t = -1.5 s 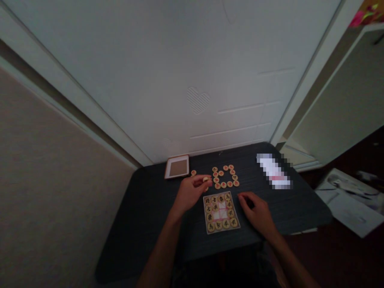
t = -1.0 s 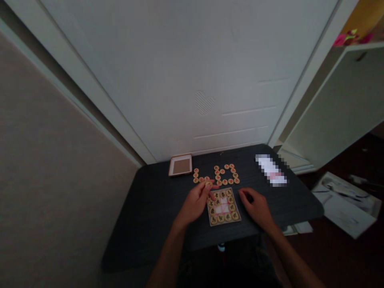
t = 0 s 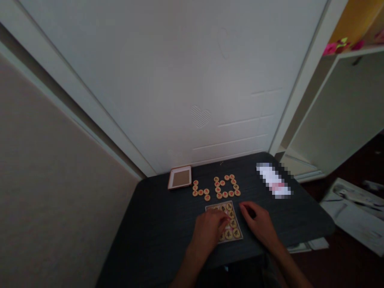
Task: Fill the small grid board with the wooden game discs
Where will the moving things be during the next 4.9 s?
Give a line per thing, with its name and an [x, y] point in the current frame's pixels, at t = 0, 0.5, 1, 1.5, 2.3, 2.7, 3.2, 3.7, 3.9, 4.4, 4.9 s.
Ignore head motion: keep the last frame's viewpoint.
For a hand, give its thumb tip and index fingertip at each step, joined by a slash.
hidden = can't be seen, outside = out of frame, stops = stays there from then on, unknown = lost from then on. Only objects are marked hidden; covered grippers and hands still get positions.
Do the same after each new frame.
round wooden game disc: [236, 187] [236, 187] [236, 187] [236, 187] [236, 187] [236, 187] [238, 187] [245, 186] [247, 189] [222, 211] [220, 221]
left hand: [226, 221]/[230, 222] [221, 224]/[228, 219] [218, 220]/[223, 215] [208, 225]/[210, 219] [203, 239]/[214, 234] [203, 240]/[213, 233] [199, 225]/[205, 226] [202, 219]/[206, 218] [202, 218]/[206, 216] [207, 221]/[210, 213] [207, 220]/[209, 211]
right hand: [242, 208]/[239, 208] [235, 220]/[233, 206] [238, 216]/[234, 206] [234, 235]/[224, 233] [234, 233]/[226, 232] [244, 199]/[241, 196] [238, 186]/[241, 187] [245, 188]/[243, 187] [247, 192]/[246, 192] [225, 215]/[220, 213] [222, 221]/[221, 222]

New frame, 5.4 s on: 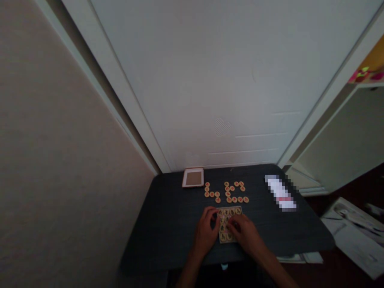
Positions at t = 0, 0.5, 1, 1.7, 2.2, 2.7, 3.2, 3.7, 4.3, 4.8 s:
left hand: [218, 218]/[220, 212] [218, 217]/[219, 213] [226, 224]/[218, 209] [224, 224]/[218, 209] [224, 225]/[217, 209] [224, 225]/[218, 209] [225, 227]/[218, 209] [226, 232]/[219, 209] [220, 195]/[222, 190] [226, 184]/[228, 185]
right hand: [230, 225]/[228, 227] [241, 223]/[235, 220] [241, 232]/[231, 229] [244, 238]/[232, 235] [248, 240]/[235, 232] [249, 240]/[236, 236] [251, 246]/[239, 234] [245, 252]/[236, 237] [255, 244]/[246, 225] [261, 238]/[253, 218]

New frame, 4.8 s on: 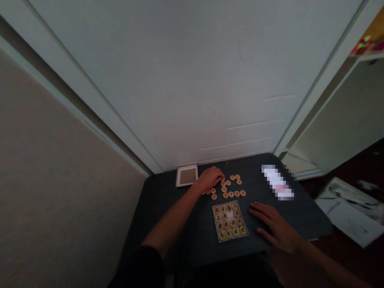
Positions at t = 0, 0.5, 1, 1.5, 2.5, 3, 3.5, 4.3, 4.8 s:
round wooden game disc: [223, 178] [223, 179] [222, 177] [220, 174] [231, 209] [233, 211] [232, 213] hidden hidden
left hand: [222, 179]/[224, 180] [223, 179]/[224, 180] [221, 178]/[222, 177] [221, 177]/[222, 175] [231, 212]/[234, 213] [233, 217]/[234, 216] [232, 216]/[234, 215] [230, 229]/[231, 225] [230, 235]/[234, 225]
right hand: [259, 231]/[251, 212] [258, 228]/[251, 212] [257, 226]/[251, 211] [255, 223]/[249, 208] [250, 248]/[240, 219] [248, 248]/[236, 223] [248, 248]/[235, 222] [248, 251]/[235, 224] unknown

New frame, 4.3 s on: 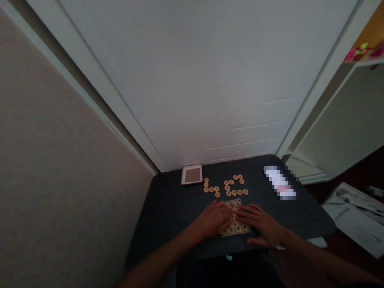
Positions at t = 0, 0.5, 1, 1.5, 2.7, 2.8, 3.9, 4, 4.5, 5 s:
left hand: [232, 223]/[233, 220] [232, 229]/[236, 220] [228, 235]/[232, 220] [229, 234]/[232, 219] [229, 248]/[232, 236] [228, 248]/[231, 235] [219, 224]/[219, 206] [219, 224]/[219, 207] [219, 222]/[222, 209] [216, 218]/[217, 205]

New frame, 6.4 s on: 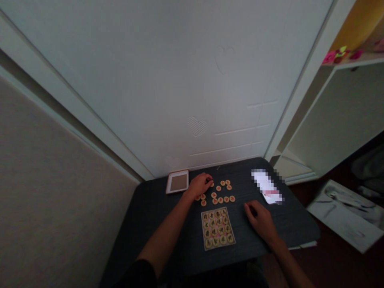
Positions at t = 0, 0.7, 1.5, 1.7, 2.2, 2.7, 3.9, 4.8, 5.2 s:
wooden disc with red character: [212, 184] [210, 180] [206, 217] stops
left hand: [212, 183]/[213, 181] [211, 183]/[213, 178] [206, 222]/[208, 215] [206, 222]/[209, 215] [202, 224]/[203, 215] [201, 226]/[204, 217] [200, 226]/[204, 217] [199, 225]/[205, 216] [198, 224]/[202, 215]
right hand: [247, 207]/[246, 209] [247, 207]/[246, 208] [246, 207]/[246, 208] [245, 207]/[246, 208] [235, 222]/[230, 216] [211, 237]/[204, 223] [215, 230]/[209, 220] [234, 205]/[231, 198] [234, 184]/[228, 182]

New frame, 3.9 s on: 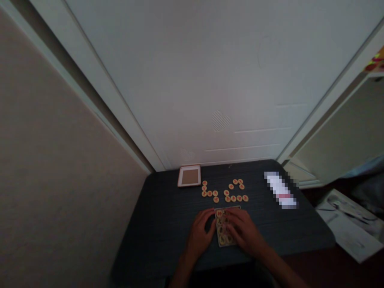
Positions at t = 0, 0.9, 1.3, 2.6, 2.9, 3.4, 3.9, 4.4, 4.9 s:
wooden disc with red character: [241, 182] [241, 182] [241, 181] [253, 192] [239, 208] [227, 213] stops
right hand: [230, 227]/[224, 217] [249, 204]/[245, 197] [247, 184]/[241, 181] [253, 195]/[252, 189] [241, 213]/[239, 206] [227, 220]/[226, 216] [227, 218]/[226, 216] [228, 227]/[223, 222] [229, 229]/[223, 223]

